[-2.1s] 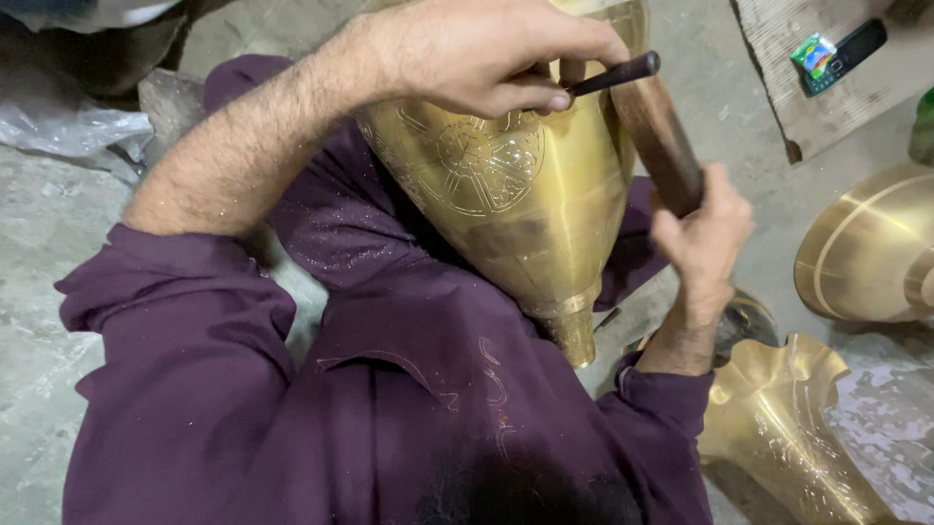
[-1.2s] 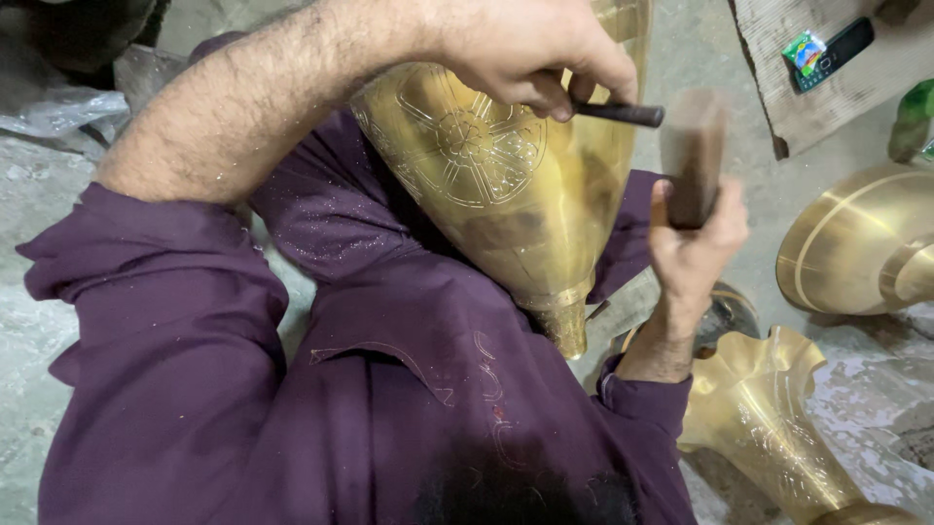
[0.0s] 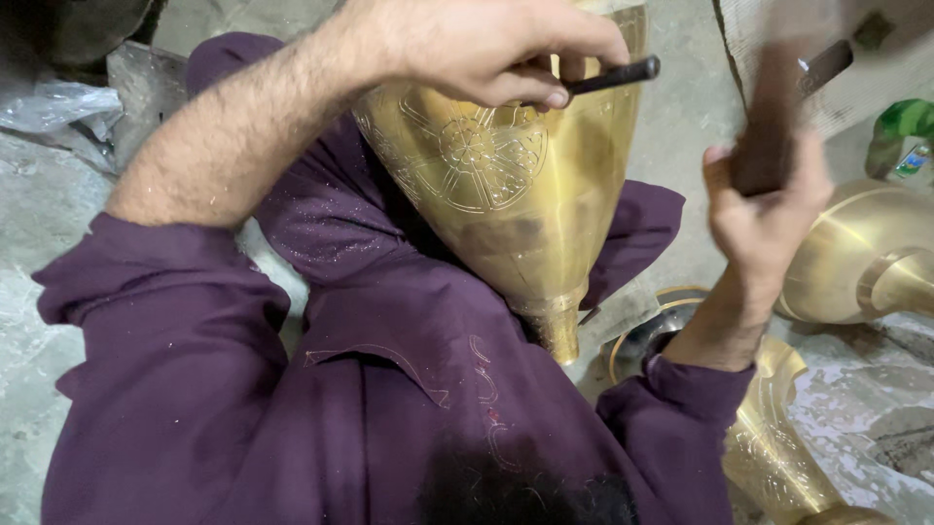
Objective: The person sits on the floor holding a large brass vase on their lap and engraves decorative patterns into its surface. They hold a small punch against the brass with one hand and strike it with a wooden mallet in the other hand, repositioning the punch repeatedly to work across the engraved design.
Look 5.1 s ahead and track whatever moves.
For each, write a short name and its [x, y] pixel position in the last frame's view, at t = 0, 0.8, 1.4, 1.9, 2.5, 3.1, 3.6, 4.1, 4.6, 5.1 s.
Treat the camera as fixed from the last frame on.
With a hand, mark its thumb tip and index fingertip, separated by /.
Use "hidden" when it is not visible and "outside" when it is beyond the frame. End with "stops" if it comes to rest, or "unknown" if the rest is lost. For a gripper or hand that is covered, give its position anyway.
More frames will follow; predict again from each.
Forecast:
small dark metal punch: [609, 79] [518, 37] [606, 63] [585, 45] [502, 41] [608, 85] [601, 128] [601, 98] [594, 90] [575, 62]
wooden mallet stick: [772, 109] [729, 13] [804, 117] [866, 68] outside [675, 124] [685, 191] [642, 172] [811, 144] [698, 71]
left hand: [563, 103]/[617, 67] [516, 73]/[513, 0] [558, 97]/[620, 51] [548, 81]/[593, 23] [510, 79]/[509, 25] [558, 111]/[618, 80] [547, 137]/[606, 129] [550, 117]/[591, 93] [552, 111]/[607, 76] [538, 97]/[584, 41]
right hand: [709, 151]/[752, 128] [802, 62]/[833, 36] [684, 163]/[717, 153] [740, 134]/[778, 116] [810, 49]/outside [665, 174]/[699, 158] [647, 200]/[681, 193] [634, 213]/[661, 191] [689, 168]/[733, 166] [717, 125]/[757, 100]

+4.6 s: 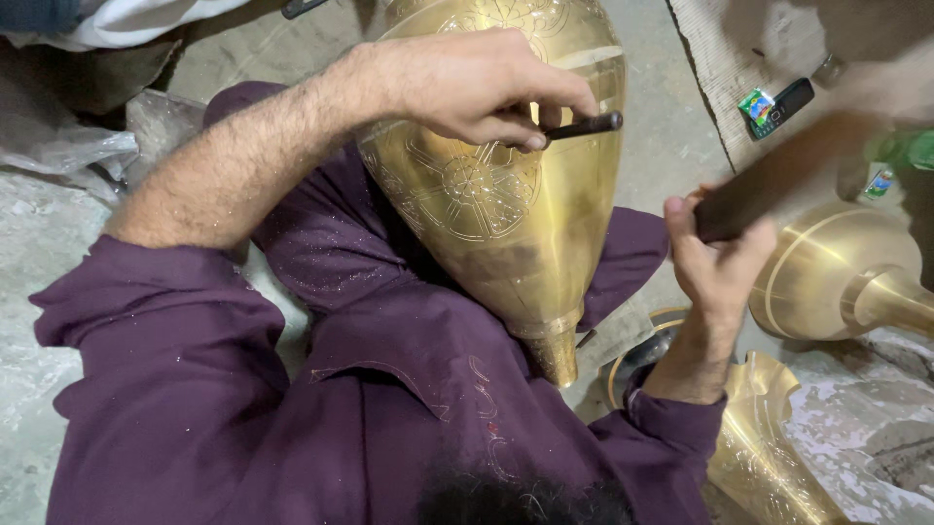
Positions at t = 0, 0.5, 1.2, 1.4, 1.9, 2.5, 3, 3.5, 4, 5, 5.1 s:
small dark metal punch: [581, 128] [563, 104] [567, 99] [569, 101] [578, 135] [568, 142] [543, 78] [592, 161] [593, 155] [479, 126] [478, 129]
wooden mallet stick: [781, 172] [674, 109] [760, 99] [804, 91] [727, 145] [731, 180] [676, 191] [646, 190] [681, 185] [606, 76] [598, 54]
left hand: [544, 147]/[592, 117] [530, 135]/[570, 87] [533, 128]/[573, 79] [533, 131]/[573, 86] [537, 154]/[585, 123] [525, 159]/[578, 135] [524, 127]/[555, 66] [550, 177]/[605, 160] [549, 169]/[592, 147] [499, 148]/[482, 114] [499, 152]/[480, 117]
right hand: [672, 196]/[712, 193] [694, 156]/[728, 135] [664, 149]/[699, 131] [691, 128]/[728, 108] [641, 177]/[673, 159] [648, 196]/[677, 191] [623, 224]/[648, 205] [629, 218]/[658, 201] [665, 205]/[701, 187] [722, 76]/[705, 49] [690, 76]/[696, 55]

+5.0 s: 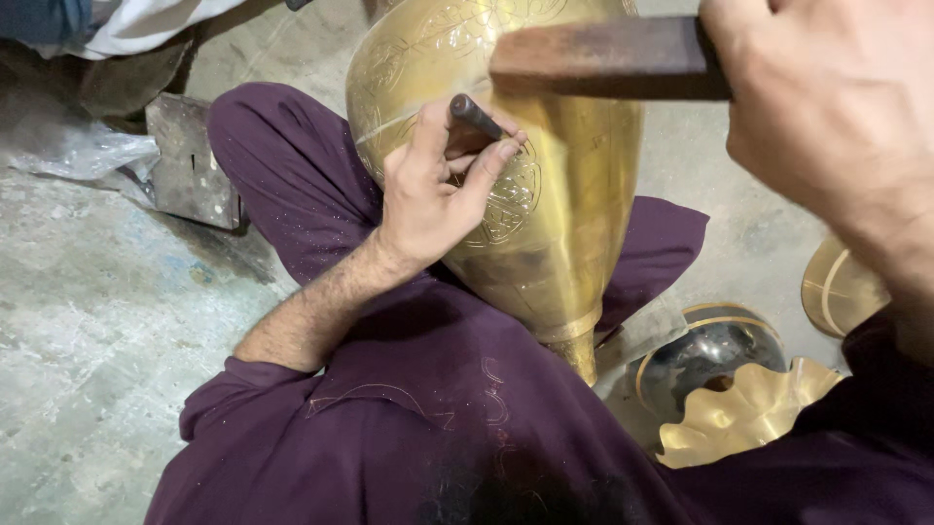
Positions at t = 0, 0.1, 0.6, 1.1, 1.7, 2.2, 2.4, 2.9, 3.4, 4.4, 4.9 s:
small dark metal punch: [480, 121] [479, 125] [524, 90] [599, 133] [599, 107] [598, 139] [599, 133] [529, 73] [473, 96] [556, 92] [583, 165]
wooden mallet stick: [620, 60] [611, 34] [689, 33] [735, 151] [644, 200] [690, 186] [709, 168] [699, 54] [622, 12] [691, 81] [761, 260]
left hand: [503, 143]/[483, 108] [503, 148]/[480, 112] [520, 130]/[523, 80] [550, 159]/[604, 125] [550, 142]/[594, 110] [547, 158]/[609, 135] [550, 150]/[605, 125] [522, 115]/[531, 61] [497, 122]/[475, 87] [533, 128]/[573, 67] [538, 175]/[582, 164]
right hand: [761, 53]/[738, 22] [721, 55]/[729, 29] [756, 79]/[771, 30] [700, 179]/[746, 163] [644, 245]/[665, 207] [676, 200]/[714, 193] [698, 186]/[740, 174] [792, 87]/[830, 36] [766, 42]/outside [746, 125]/[799, 84] [653, 222]/[682, 218]

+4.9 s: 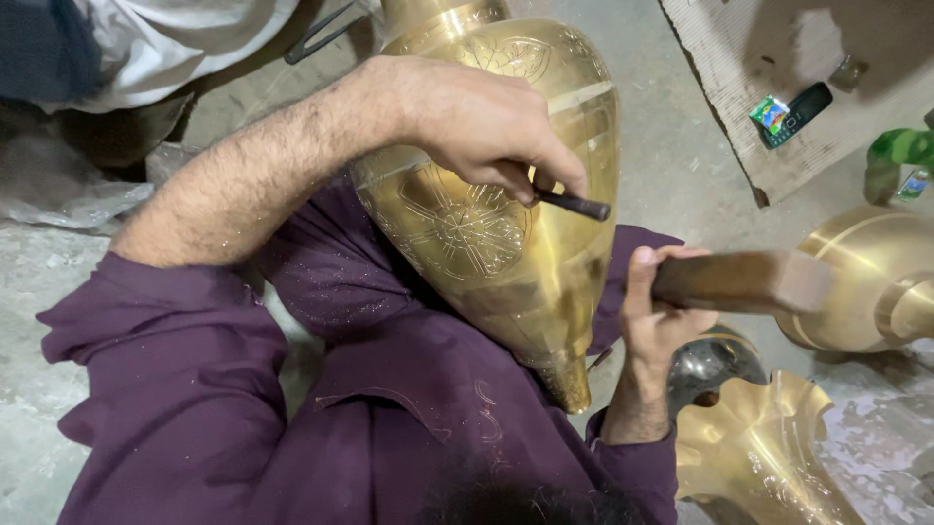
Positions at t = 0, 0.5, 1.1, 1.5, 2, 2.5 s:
small dark metal punch: [569, 203] [589, 193] [585, 168] [547, 136] [492, 144] [517, 137]
wooden mallet stick: [734, 281] [642, 230] [715, 193] [660, 133] [578, 90] [594, 87]
left hand: [529, 213]/[568, 202] [540, 208]/[595, 188] [544, 189]/[587, 160] [528, 167]/[554, 112] [491, 167]/[487, 129] [505, 164]/[512, 126]
right hand: [634, 250]/[661, 245] [629, 265]/[658, 241] [661, 226]/[698, 210] [693, 176]/[726, 140] [685, 98]/[711, 62] [675, 112]/[687, 40]

